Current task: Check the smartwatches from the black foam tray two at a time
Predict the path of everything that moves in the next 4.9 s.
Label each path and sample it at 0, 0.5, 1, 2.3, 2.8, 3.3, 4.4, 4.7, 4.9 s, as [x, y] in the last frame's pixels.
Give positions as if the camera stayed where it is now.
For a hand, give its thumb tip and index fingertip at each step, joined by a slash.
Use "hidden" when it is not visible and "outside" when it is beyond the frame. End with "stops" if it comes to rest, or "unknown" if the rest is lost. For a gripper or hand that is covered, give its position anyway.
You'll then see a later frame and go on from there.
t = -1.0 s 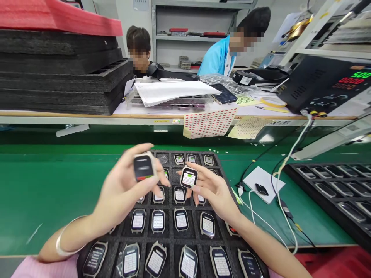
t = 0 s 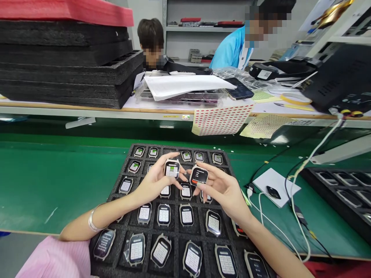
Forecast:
silver smartwatch: [172, 168] [171, 170] [170, 168] [186, 172] stops
silver smartwatch: [199, 176] [202, 180] [198, 179] [206, 172] stops
silver smartwatch: [126, 185] [126, 185] [126, 185] hidden [114, 184] [105, 172] [149, 164] [150, 165] [150, 167]
silver smartwatch: hidden hidden hidden [222, 174] hidden hidden [186, 168] stops
left hand: [180, 175]/[181, 154] [180, 175]/[180, 158] [180, 175]/[179, 157] [179, 177]/[183, 164] [124, 184]/[127, 176] [142, 175]/[141, 156] [164, 161]/[168, 158] [162, 169]/[167, 153] [162, 172]/[168, 154]
right hand: [199, 183]/[196, 161] [204, 176]/[198, 166] [197, 188]/[195, 165] [222, 177]/[218, 167] unknown

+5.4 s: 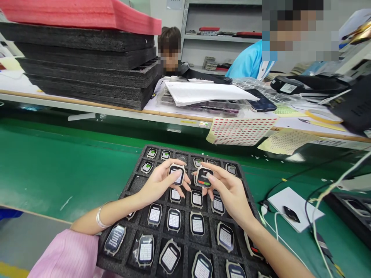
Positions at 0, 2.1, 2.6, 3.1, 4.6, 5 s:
silver smartwatch: [205, 178] hidden hidden [213, 181] [208, 187] [206, 187]

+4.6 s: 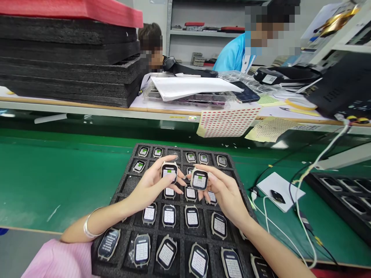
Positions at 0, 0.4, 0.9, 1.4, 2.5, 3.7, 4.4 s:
silver smartwatch: [169, 172] [168, 173] [167, 174] [169, 172] [142, 186] hidden [130, 183]
silver smartwatch: [199, 179] [197, 179] [198, 182] [196, 182] [225, 174] hidden [224, 178]
silver smartwatch: hidden hidden hidden hidden hidden [156, 176] [163, 172]
silver smartwatch: [169, 192] [169, 192] [169, 192] [169, 192] [169, 192] [182, 175] [190, 177]
left hand: [175, 173]/[178, 156] [179, 184]/[177, 155] [177, 177]/[177, 159] [179, 182]/[177, 154] [147, 197]/[149, 177] [157, 188]/[159, 173] [171, 180]/[173, 165]
right hand: [204, 174]/[194, 166] [196, 186]/[193, 163] [199, 178]/[192, 168] [195, 189]/[191, 166] [226, 179]/[224, 167] [181, 184]/[178, 164] [187, 186]/[186, 166]

